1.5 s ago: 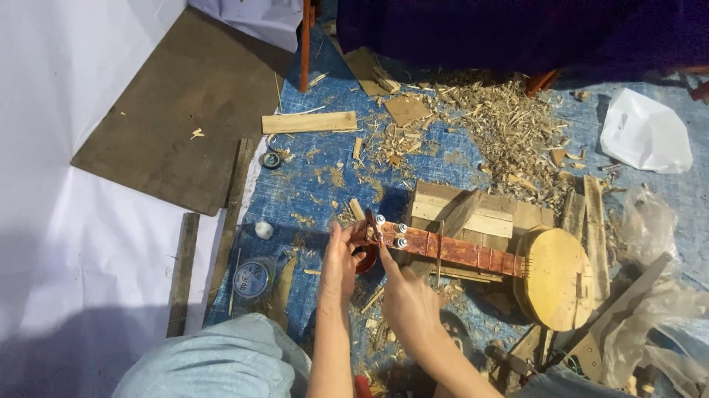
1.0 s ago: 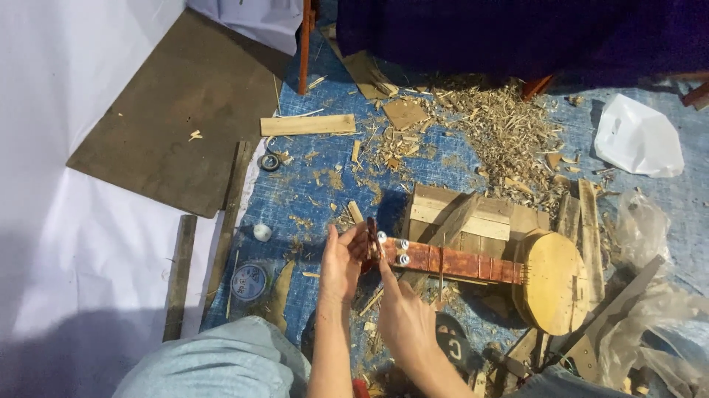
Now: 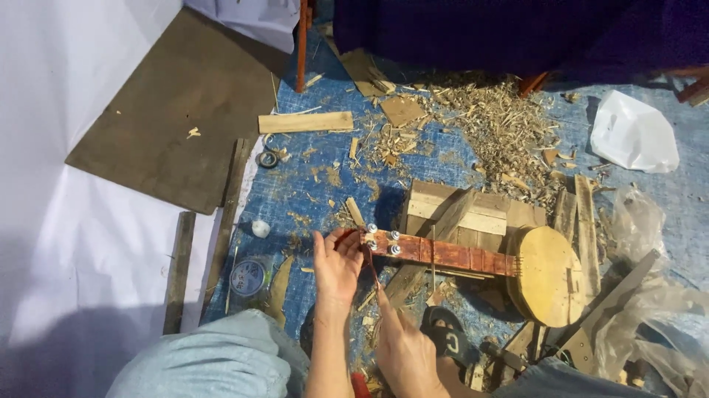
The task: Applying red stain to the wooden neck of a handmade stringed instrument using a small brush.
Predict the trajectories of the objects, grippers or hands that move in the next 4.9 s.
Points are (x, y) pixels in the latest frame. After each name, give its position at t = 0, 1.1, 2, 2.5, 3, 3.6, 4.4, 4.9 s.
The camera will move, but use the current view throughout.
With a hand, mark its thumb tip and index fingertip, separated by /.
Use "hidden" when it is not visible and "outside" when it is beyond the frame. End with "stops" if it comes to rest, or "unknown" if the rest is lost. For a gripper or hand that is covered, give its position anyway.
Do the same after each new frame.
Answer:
small stain brush: (376, 279) (386, 300) (413, 243) (420, 243) (422, 240) (445, 233) (398, 281) (400, 318)
handmade wooden banjo-like instrument: (482, 261) (482, 263) (481, 264) (481, 265) (482, 262) (483, 263) (467, 266) (468, 268)
left hand: (315, 233)/(341, 231) (312, 234)/(336, 232) (311, 229)/(335, 228) (309, 230)/(331, 229) (310, 228)/(332, 227) (309, 228)/(331, 228) (301, 240)/(319, 237) (301, 242)/(319, 239)
right hand: (388, 326)/(384, 288) (420, 340)/(405, 313) (441, 243)/(423, 240) (452, 237)/(434, 234) (453, 236)/(436, 234) (459, 236)/(444, 238) (407, 302)/(401, 294) (410, 333)/(400, 330)

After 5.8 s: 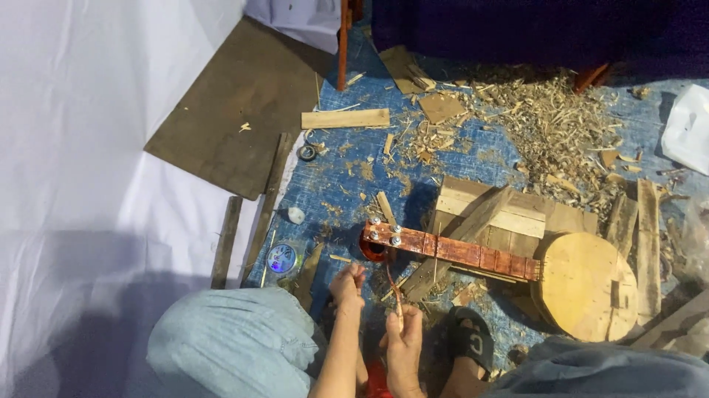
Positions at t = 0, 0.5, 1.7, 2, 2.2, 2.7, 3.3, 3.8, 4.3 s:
small stain brush: (394, 290) (364, 288) (363, 271) (366, 258) (365, 262) (388, 265) (407, 232) (397, 217) (394, 218)
left hand: (353, 266)/(354, 265) (306, 267)/(327, 262) (322, 262)/(320, 255) (315, 254)/(316, 248) (304, 248)/(304, 247) (293, 232)/(294, 226) (296, 231)/(296, 226) (299, 231)/(298, 226) (305, 234)/(304, 228)
right hand: (392, 318)/(395, 314) (368, 319)/(372, 309) (353, 288)/(355, 272) (365, 264)/(370, 254) (361, 264)/(366, 256) (395, 274)/(395, 267) (422, 236)/(421, 235) (406, 218)/(401, 215) (400, 218)/(397, 217)

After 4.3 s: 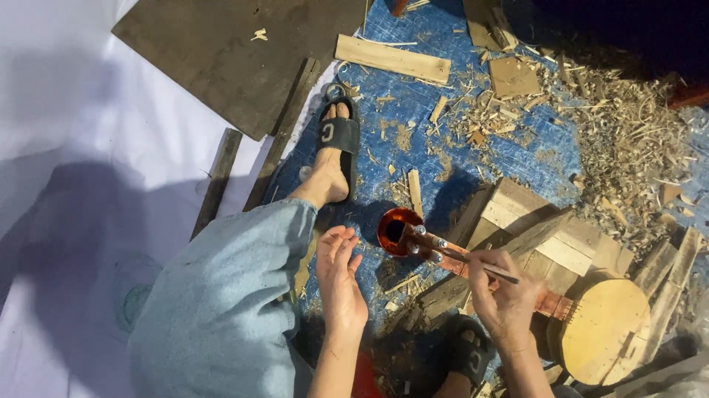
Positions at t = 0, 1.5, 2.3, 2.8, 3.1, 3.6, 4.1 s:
small stain brush: (465, 260) (406, 304) (389, 292) (386, 292) (384, 293) (386, 303) (479, 255)
handmade wooden banjo-like instrument: (531, 296) (531, 296) (524, 296) (519, 292) (517, 288) stops
left hand: (348, 244)/(345, 231) (349, 248)/(343, 232) (346, 243)/(340, 229) (349, 240)/(365, 239) (343, 238)/(367, 237) (342, 236)/(362, 225) (344, 231)/(357, 230)
right hand: (473, 263)/(470, 260) (391, 333)/(395, 314) (363, 334)/(380, 308) (366, 334)/(376, 307) (363, 336)/(376, 308) (379, 362)/(380, 339) (510, 258)/(493, 254)

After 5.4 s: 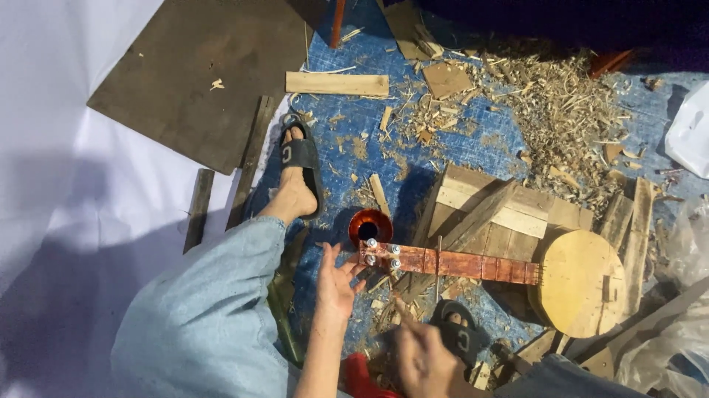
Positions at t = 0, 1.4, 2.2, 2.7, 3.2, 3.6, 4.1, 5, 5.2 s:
small stain brush: (399, 304) (439, 259) (410, 290) (400, 306) (440, 301) (445, 273) (434, 271) (453, 270) (432, 287)
right hand: (406, 333)/(404, 328) (457, 261)/(449, 262) (412, 292)/(418, 296) (401, 322)/(405, 319) (446, 313)/(446, 307) (458, 284)/(457, 274) (443, 276)/(445, 265) (466, 282)/(460, 272) (431, 312)/(435, 290)

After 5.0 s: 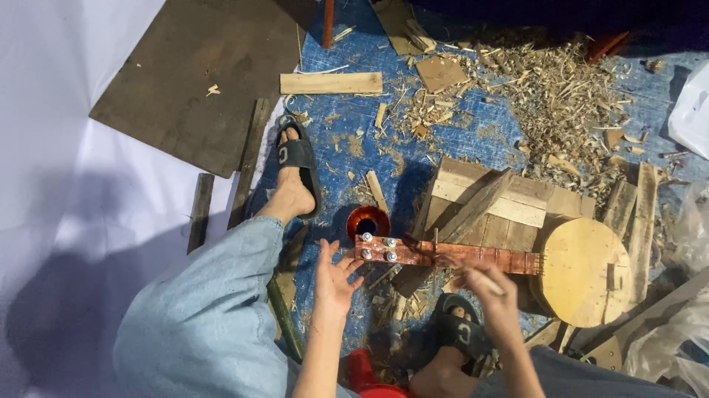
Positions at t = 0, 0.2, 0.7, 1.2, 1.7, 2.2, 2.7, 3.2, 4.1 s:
small stain brush: (454, 263) (433, 281) (409, 287) (401, 282) (399, 287) (398, 285) (415, 300) (396, 296) (382, 281)
left hand: (321, 244)/(339, 239) (321, 244)/(338, 239) (321, 245)/(339, 240) (320, 246)/(339, 237) (318, 246)/(334, 237) (316, 248)/(335, 239) (315, 245)/(335, 237) (324, 247)/(343, 239) (326, 243)/(360, 238)
right hand: (467, 275)/(461, 265) (434, 306)/(436, 284) (413, 325)/(414, 298) (403, 319)/(405, 294) (399, 331)/(401, 303) (396, 326)/(399, 302) (425, 331)/(423, 309) (419, 325)/(406, 314) (387, 298)/(379, 299)

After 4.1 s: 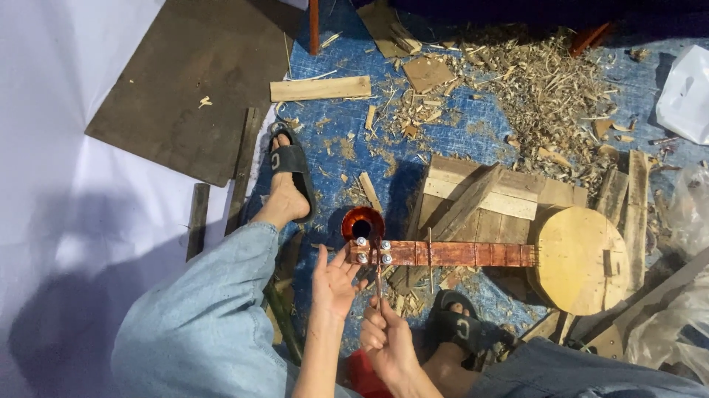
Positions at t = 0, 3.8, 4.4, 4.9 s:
handmade wooden banjo-like instrument: (492, 254) hidden hidden (506, 253)

